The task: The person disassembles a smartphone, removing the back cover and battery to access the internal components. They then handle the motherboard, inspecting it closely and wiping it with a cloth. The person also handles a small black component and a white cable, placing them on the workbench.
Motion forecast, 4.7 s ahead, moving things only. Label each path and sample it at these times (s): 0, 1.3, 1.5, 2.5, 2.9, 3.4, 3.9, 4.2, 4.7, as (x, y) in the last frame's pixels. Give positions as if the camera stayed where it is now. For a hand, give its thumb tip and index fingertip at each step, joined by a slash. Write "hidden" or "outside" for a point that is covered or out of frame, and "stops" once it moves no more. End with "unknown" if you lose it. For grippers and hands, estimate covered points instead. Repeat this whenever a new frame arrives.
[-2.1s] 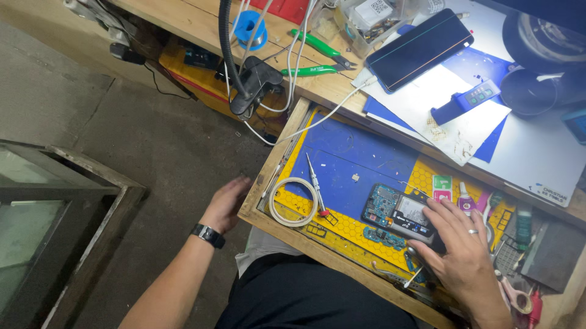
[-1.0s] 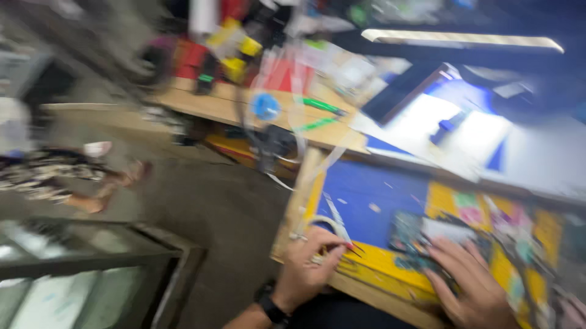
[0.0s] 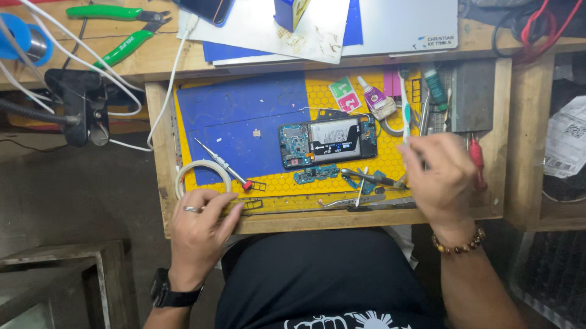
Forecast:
opened smartphone: (328, 142) (328, 142) (328, 142) (317, 136) (325, 140) (378, 110) (399, 114) (369, 124) (346, 119)
teal circuit board: (316, 174) (312, 190) (312, 193) (220, 130) (226, 130) (228, 135) (224, 127) stops
black plastic cover plate: (331, 114) (331, 114) (331, 114) (331, 114) (331, 114) (331, 114) (347, 121) (334, 128) (284, 106)
dark metal hand tool: (368, 177) (380, 146) (400, 154) stops
left hand: (239, 206)/(232, 194) (311, 194)/(308, 181) (311, 197)/(312, 182) (207, 140)/(211, 118) (209, 141)/(211, 120) (210, 139)/(210, 121) (335, 142)/(328, 112) (339, 142)/(324, 116) (285, 126)/(264, 100)
right hand: (398, 148)/(405, 139) (379, 168)/(379, 159) (369, 176)/(365, 165) (331, 163)/(324, 111) (333, 166)/(331, 112) (369, 139)/(398, 101) (386, 144)/(418, 107) (362, 151)/(392, 115) (335, 144)/(368, 113)

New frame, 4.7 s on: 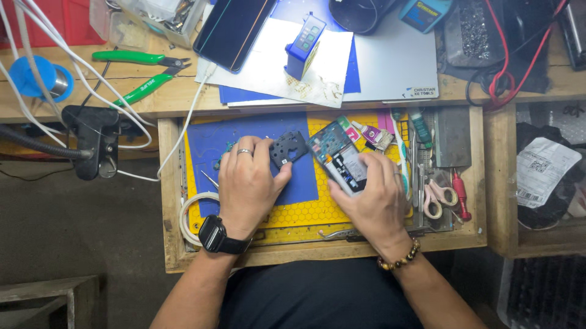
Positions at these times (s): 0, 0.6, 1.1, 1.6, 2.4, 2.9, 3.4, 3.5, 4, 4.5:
opened smartphone: (342, 161) (334, 155) (321, 166) (361, 151) stops
black plastic cover plate: (288, 149) (289, 145) (282, 144) (294, 148) (297, 148) (297, 148) (297, 148) (297, 148) (297, 148) (276, 151)
teal and white toothbrush: (402, 151) (402, 151) (402, 151) (402, 151) (402, 151) (402, 151) (406, 157) (407, 159) (411, 165) (399, 171)
left hand: (288, 166)/(271, 143) (299, 159)/(277, 143) (287, 156)/(271, 138) (304, 172)/(286, 145) (345, 206)/(337, 160) (343, 194)/(340, 160) (345, 188)/(343, 155) (346, 189)/(344, 156) (342, 198)/(347, 163) (237, 180)/(218, 159)
right hand: (332, 182)/(361, 156) (329, 174)/(357, 152) (315, 190)/(343, 163) (341, 166)/(373, 144) (406, 150)/(413, 141) (389, 168)/(397, 161) (381, 145)/(394, 131) (382, 145)/(393, 136) (399, 161)/(401, 148) (273, 177)/(281, 147)

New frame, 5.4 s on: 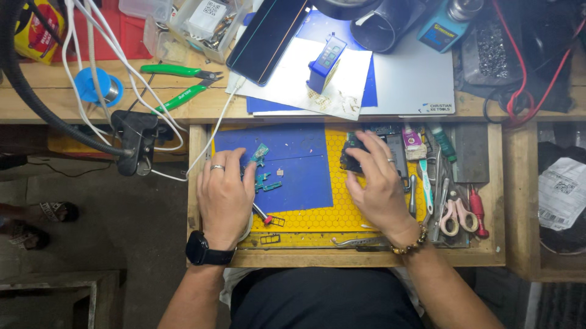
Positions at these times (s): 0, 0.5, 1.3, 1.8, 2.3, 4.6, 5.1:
teal circuit board: (261, 167) (244, 162) (237, 156) stops
black plastic cover plate: (353, 154) (341, 150) (345, 140) stops
silver screwdriver with red cap: (259, 212) (259, 212) (242, 195) (422, 178) (426, 179) (426, 179) hidden
white tape roll: (245, 227) (245, 227) (219, 221) (226, 224) (331, 224) hidden hidden
left hand: (256, 167)/(245, 153) (244, 164)/(237, 150) (215, 208)/(218, 191) (215, 210)/(213, 203) (321, 209)/(326, 195) (282, 229)/(279, 213) (283, 230)/(281, 215)
right hand: (348, 172)/(351, 150) (348, 164)/(345, 157) (266, 215)/(255, 206) (424, 202)/(424, 193) (387, 222)/(395, 198) unknown

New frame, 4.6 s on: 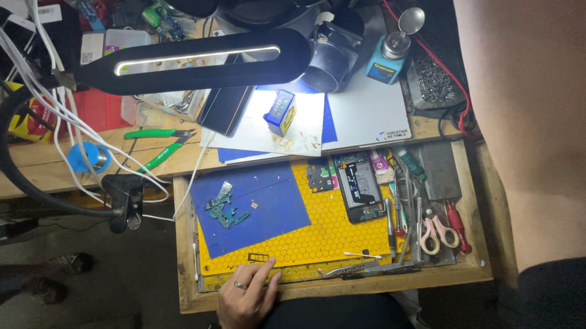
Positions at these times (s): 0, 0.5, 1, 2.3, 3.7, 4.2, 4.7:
small blue device with display: (280, 112) (280, 112) (280, 112) (318, 105) (318, 100) (313, 104) (313, 104)
left hand: (276, 273)/(271, 259) (279, 274)/(274, 260) (274, 271)/(275, 258) (285, 274)/(281, 266) (286, 276)/(279, 270) (246, 254)/(246, 261) (284, 240)/(286, 223)

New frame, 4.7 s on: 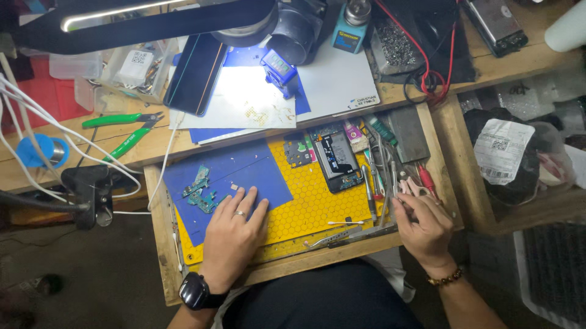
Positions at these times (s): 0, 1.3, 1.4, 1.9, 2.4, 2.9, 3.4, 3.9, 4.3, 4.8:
teal circuit board: (201, 191) (201, 191) (201, 191) (201, 191) (182, 177) (188, 176) (204, 171) (186, 182) stops
left hand: (263, 215)/(264, 198) (248, 220)/(246, 213) (246, 220)/(243, 213) (228, 213)/(228, 209) (224, 189)/(218, 193) (225, 182)/(218, 185) (211, 186)/(211, 182) (196, 194)/(191, 192) (241, 215)/(240, 204) (224, 228)/(228, 207)
right hand: (395, 200)/(400, 193) (393, 197)/(396, 192) (393, 198)/(396, 193) (391, 196)/(395, 193) (392, 195)/(395, 194) (394, 199)/(398, 195) (396, 202)/(399, 198) (397, 203)/(401, 199) (394, 203)/(394, 194) (403, 172)/(407, 160)

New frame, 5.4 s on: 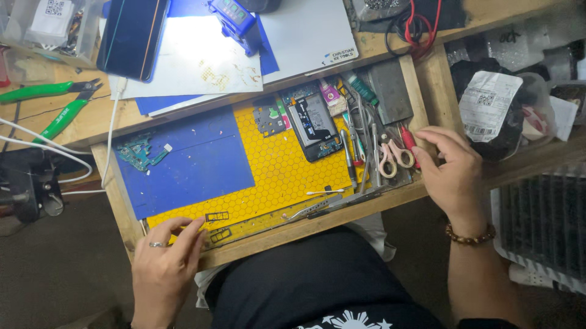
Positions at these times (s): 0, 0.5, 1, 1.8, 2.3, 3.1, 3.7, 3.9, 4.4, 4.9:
black SIM tray: (217, 217) (217, 217) (217, 217) hidden hidden (217, 208) (212, 196) (212, 195) (218, 194) (220, 189)
black SIM tray: (220, 235) (220, 235) (220, 235) (220, 235) (213, 243) (201, 198) (212, 194) (211, 194) (211, 188) (228, 191)
left hand: (204, 236)/(199, 219) (214, 245)/(210, 236) (193, 239)/(190, 228) (204, 251)/(201, 240) (206, 250)/(198, 246) (192, 211)/(195, 204) (211, 208)/(210, 199) (210, 210)/(211, 198) (202, 200)/(202, 186) (218, 200)/(226, 186)
right hand: (416, 147)/(420, 131) (389, 141)/(390, 129) (384, 155)/(389, 143) (357, 164)/(360, 154) (238, 238)/(231, 226) (224, 204)/(217, 196) (222, 199)/(217, 194) (223, 201)/(220, 196) (233, 194)/(226, 189) (233, 185)/(229, 182)

